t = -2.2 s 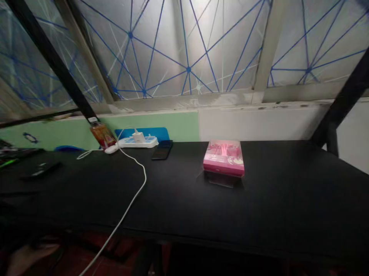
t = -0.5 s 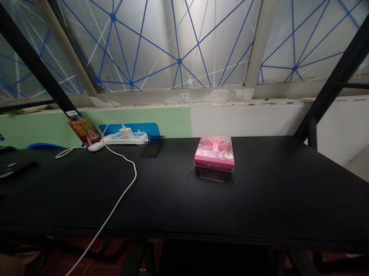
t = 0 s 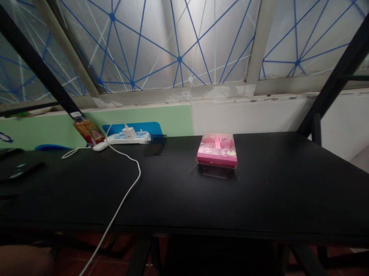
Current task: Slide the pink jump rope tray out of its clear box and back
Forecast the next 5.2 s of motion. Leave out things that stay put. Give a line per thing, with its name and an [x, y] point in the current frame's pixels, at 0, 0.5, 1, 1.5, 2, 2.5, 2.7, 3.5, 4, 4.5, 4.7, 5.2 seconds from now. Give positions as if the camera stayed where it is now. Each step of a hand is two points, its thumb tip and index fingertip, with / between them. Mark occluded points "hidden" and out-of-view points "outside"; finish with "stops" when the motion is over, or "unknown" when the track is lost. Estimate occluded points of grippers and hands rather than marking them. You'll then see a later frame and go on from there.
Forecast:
pink jump rope tray: [217, 150] [217, 150] [213, 150] [213, 162] [217, 176] [220, 178] [220, 176] [218, 178] [218, 183] [219, 189] [219, 188] [219, 183]
clear plastic box: [217, 150] [217, 150] [213, 149] [211, 149] [213, 142] [214, 135] [214, 135] [214, 135] [214, 137] [210, 138] [210, 139] [210, 141]

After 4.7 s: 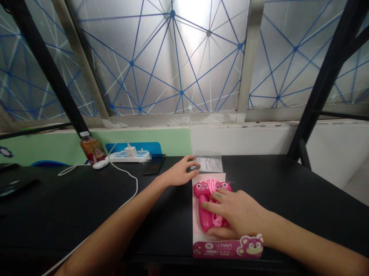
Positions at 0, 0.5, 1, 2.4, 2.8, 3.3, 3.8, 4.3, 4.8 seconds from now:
pink jump rope tray: [214, 211] [215, 206] [214, 193] [210, 174] stops
clear plastic box: [207, 163] [207, 164] [209, 165] [209, 172] [209, 174] [208, 175] [209, 175] [208, 176] [211, 173]
left hand: [199, 172]/[201, 167] [195, 173]/[199, 166] [195, 176]/[203, 171] [201, 189]/[204, 175] [194, 185]/[201, 177] [197, 182]/[201, 177] [201, 186]/[203, 180] [201, 184]/[202, 179] [165, 164]/[153, 164]
right hand: [210, 236]/[201, 205] [213, 228]/[204, 206] [210, 205]/[205, 190] [223, 184]/[221, 173] [227, 189]/[220, 178] [221, 194]/[218, 191] [223, 186]/[218, 181] [223, 186]/[215, 177] [226, 185]/[217, 175]

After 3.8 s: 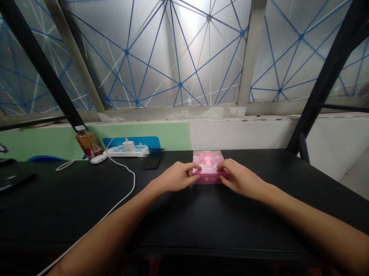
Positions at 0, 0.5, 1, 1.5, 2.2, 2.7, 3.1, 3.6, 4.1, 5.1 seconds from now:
clear plastic box: [208, 166] [208, 167] [209, 165] [216, 161] stops
black smartphone: [152, 160] [152, 160] [155, 156] [162, 147] [180, 130] [182, 134] [180, 133] [167, 132] [167, 137] [160, 155]
left hand: [199, 178]/[201, 172] [200, 176]/[200, 171] [162, 156]/[150, 157] [166, 158]/[159, 152] [184, 156]/[165, 123] [184, 158]/[172, 130] [183, 153]/[171, 130] [172, 147]/[163, 135] [171, 151]/[159, 134] [153, 157]/[155, 154]
right hand: [223, 178]/[217, 173] [222, 178]/[214, 169] [225, 177]/[217, 167] [226, 163]/[220, 150] [180, 136]/[185, 122] [182, 148]/[183, 126] [186, 132]/[185, 129] [212, 149]/[208, 144] [230, 153]/[226, 150] [234, 157]/[229, 153]

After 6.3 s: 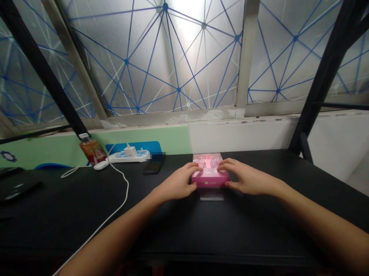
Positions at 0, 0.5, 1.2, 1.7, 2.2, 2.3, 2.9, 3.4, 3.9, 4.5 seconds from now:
pink jump rope tray: [209, 171] [205, 173] [216, 195] [213, 199] [210, 202] [210, 201] [207, 203] [207, 205] [208, 188] [205, 190]
clear plastic box: [209, 169] [204, 170] [210, 155] [203, 159] [203, 159] [203, 159] [203, 159] [202, 162] [205, 165] [205, 166]
left hand: [199, 184]/[205, 172] [192, 177]/[198, 174] [202, 160]/[203, 159] [203, 184]/[200, 176] [195, 187]/[197, 181] [196, 186]/[198, 180] [199, 183]/[199, 173] [192, 173]/[193, 166] [190, 176]/[196, 170] [188, 178]/[196, 173]
right hand: [226, 183]/[217, 173] [217, 180]/[213, 173] [239, 249]/[232, 252] [217, 183]/[220, 175] [215, 188]/[212, 182] [215, 185]/[212, 181] [202, 218]/[192, 199] [205, 229]/[195, 209] [204, 198]/[197, 184] [204, 236]/[197, 217]

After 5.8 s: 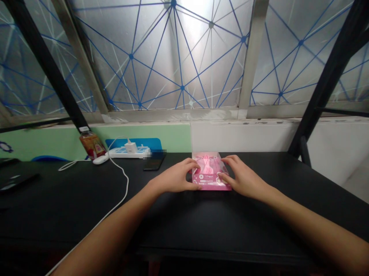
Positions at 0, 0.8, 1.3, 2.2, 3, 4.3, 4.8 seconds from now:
left hand: [201, 187]/[203, 170] [198, 175]/[200, 170] [194, 179]/[200, 171] [199, 176]/[202, 172] [202, 177]/[204, 173] stops
right hand: [222, 177]/[220, 164] [223, 177]/[220, 173] [224, 179]/[220, 174] [221, 190]/[219, 183] [223, 178]/[215, 170] [226, 176]/[219, 174] [224, 204]/[212, 192]

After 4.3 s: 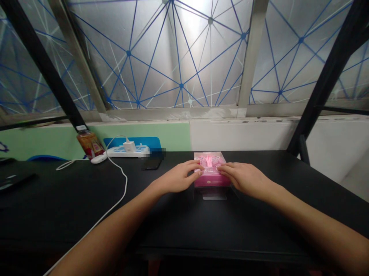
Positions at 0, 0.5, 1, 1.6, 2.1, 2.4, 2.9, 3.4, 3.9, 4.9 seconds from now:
pink jump rope tray: [210, 169] [211, 175] [211, 191] [217, 203] [215, 200] [215, 200] [216, 200] [220, 195] [219, 200] [214, 187]
clear plastic box: [210, 169] [210, 164] [208, 157] [209, 156] [209, 156] [209, 156] [209, 156] [209, 156] [209, 159] [212, 160]
left hand: [202, 173]/[206, 171] [202, 174]/[205, 170] [199, 160]/[199, 157] [204, 181]/[203, 174] [202, 185]/[204, 179] [202, 184]/[204, 178] [205, 184]/[204, 176] [202, 169]/[202, 163] [197, 169]/[200, 163] [195, 171]/[201, 168]
right hand: [225, 175]/[218, 172] [223, 204]/[212, 192] [233, 241]/[208, 243] [225, 183]/[223, 175] [222, 183]/[221, 177] [222, 183]/[222, 177] [216, 190]/[214, 178] [215, 208]/[205, 189] [216, 225]/[203, 199] [218, 249]/[210, 221]

